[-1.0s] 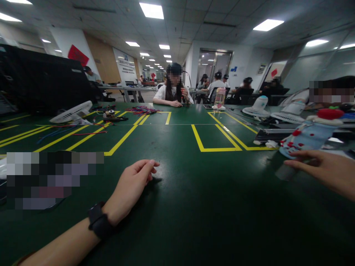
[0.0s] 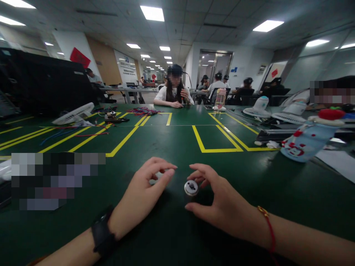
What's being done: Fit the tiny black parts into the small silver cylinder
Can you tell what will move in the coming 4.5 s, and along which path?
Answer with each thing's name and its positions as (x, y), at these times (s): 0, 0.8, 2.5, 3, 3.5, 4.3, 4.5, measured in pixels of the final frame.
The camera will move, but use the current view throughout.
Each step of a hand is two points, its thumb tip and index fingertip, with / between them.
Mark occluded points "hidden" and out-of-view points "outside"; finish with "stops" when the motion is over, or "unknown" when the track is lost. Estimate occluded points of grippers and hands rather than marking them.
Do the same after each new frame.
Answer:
small silver cylinder: (191, 191) (223, 174) (305, 176) (246, 184) (198, 190) (207, 191) (213, 186)
tiny black ring part: (191, 185) (187, 195) stops
left hand: (173, 171)/(178, 170) (171, 176)/(175, 172) (170, 177)/(173, 175) (170, 181)/(176, 177) (192, 191)/(200, 183) (189, 192)/(193, 195) (187, 194)/(194, 190)
right hand: (192, 207)/(190, 171) (222, 182)/(220, 164) unknown

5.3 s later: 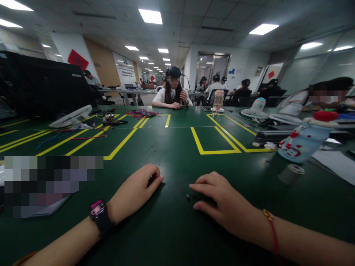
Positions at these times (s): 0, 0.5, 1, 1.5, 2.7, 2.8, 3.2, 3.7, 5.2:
small silver cylinder: (291, 174) (291, 174) (291, 174) (289, 174) (201, 192) (204, 192) (230, 177) (289, 179) (289, 179)
tiny black ring part: (188, 197) hidden hidden hidden (193, 181) (193, 195) (191, 201) (191, 201) hidden
left hand: (163, 176)/(160, 181) (164, 178)/(160, 182) (164, 177)/(161, 182) (164, 178)/(161, 182) (192, 183)/(196, 184) (191, 195)/(195, 195) (173, 179)/(177, 176) (156, 160)/(155, 162) (156, 163)/(155, 164)
right hand: (202, 201)/(195, 190) (287, 158)/(292, 159) (299, 167)/(300, 165) (290, 175)/(293, 166) (201, 206)/(199, 176) (204, 206)/(200, 178) (226, 183)/(226, 164) (262, 179)/(268, 156) unknown

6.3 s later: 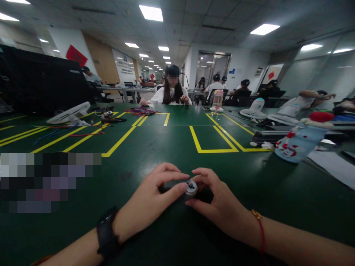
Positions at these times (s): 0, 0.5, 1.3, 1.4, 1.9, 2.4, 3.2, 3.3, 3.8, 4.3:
small silver cylinder: (191, 190) (194, 191) (275, 171) (275, 171) (275, 171) (275, 171) (275, 171) (273, 171) (192, 191) (192, 189)
tiny black ring part: (190, 184) (185, 195) (183, 198) (183, 198) hidden hidden hidden hidden hidden (192, 182)
left hand: (184, 181)/(190, 178) (182, 197)/(187, 195) (160, 161)/(161, 162) (160, 161)/(161, 162) (160, 162)/(161, 162) (160, 162)/(161, 163) (160, 162)/(161, 164) (160, 162)/(161, 164) (162, 165)/(164, 166) (191, 182)/(195, 184)
right hand: (191, 205)/(193, 172) (193, 207)/(188, 180) (237, 182)/(239, 161) (206, 197)/(200, 181) (277, 161)/(277, 161) (284, 162)/(285, 163) (284, 166)/(280, 159) (282, 170)/(277, 158) (193, 197)/(182, 184) (188, 203)/(191, 173)

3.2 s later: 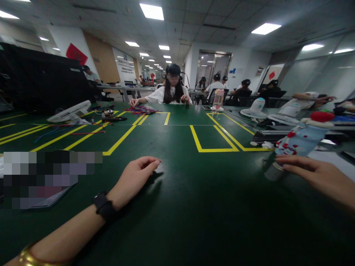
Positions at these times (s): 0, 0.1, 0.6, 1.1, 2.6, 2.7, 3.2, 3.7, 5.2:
small silver cylinder: (274, 171) (274, 170) (193, 188) (194, 187) (281, 170) (281, 170) (281, 170) (281, 170) (193, 188)
tiny black ring part: hidden hidden hidden (193, 181) hidden hidden hidden hidden (184, 191)
left hand: (161, 161)/(162, 162) (161, 161)/(162, 162) (163, 164)/(164, 165) (192, 180)/(195, 183) (155, 159)/(157, 159) (156, 159)/(157, 159) (157, 159)/(157, 159) (157, 160)/(158, 160) (181, 193)/(188, 189)
right hand: (284, 165)/(281, 159) (282, 170)/(278, 158) (193, 196)/(183, 182) (188, 201)/(191, 172) (206, 179)/(205, 177) (238, 163)/(239, 162) (282, 160)/(286, 163) unknown

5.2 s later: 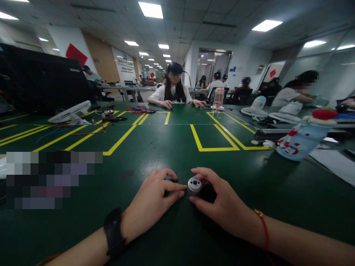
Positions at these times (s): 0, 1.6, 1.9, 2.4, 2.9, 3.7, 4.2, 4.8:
small silver cylinder: (194, 188) (276, 167) (276, 167) (278, 166) (192, 186) (195, 189) (273, 165) (278, 170)
left hand: (182, 192)/(188, 188) (159, 162)/(160, 163) (159, 163)/(160, 164) (159, 163)/(160, 164) (160, 162)/(161, 164) (182, 193)/(187, 191) (157, 159)/(159, 158) (158, 161)/(159, 161)
right hand: (196, 199)/(193, 171) (285, 155)/(287, 157) (279, 156)/(282, 158) (283, 160)/(278, 155) (197, 194)/(188, 175) (194, 204)/(189, 177) (261, 168)/(269, 157) (183, 194)/(180, 189)

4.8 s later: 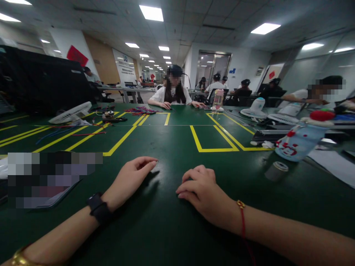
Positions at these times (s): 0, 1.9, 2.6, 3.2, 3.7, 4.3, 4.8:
small silver cylinder: (276, 171) hidden (191, 181) (191, 183) (270, 164) (286, 171) (286, 171)
tiny black ring part: hidden hidden (191, 175) (181, 187) (179, 189) (179, 189) hidden
left hand: (158, 161)/(159, 161) (159, 161)/(159, 164) (186, 174)/(190, 171) (179, 187)/(181, 189) (152, 157)/(153, 157) stops

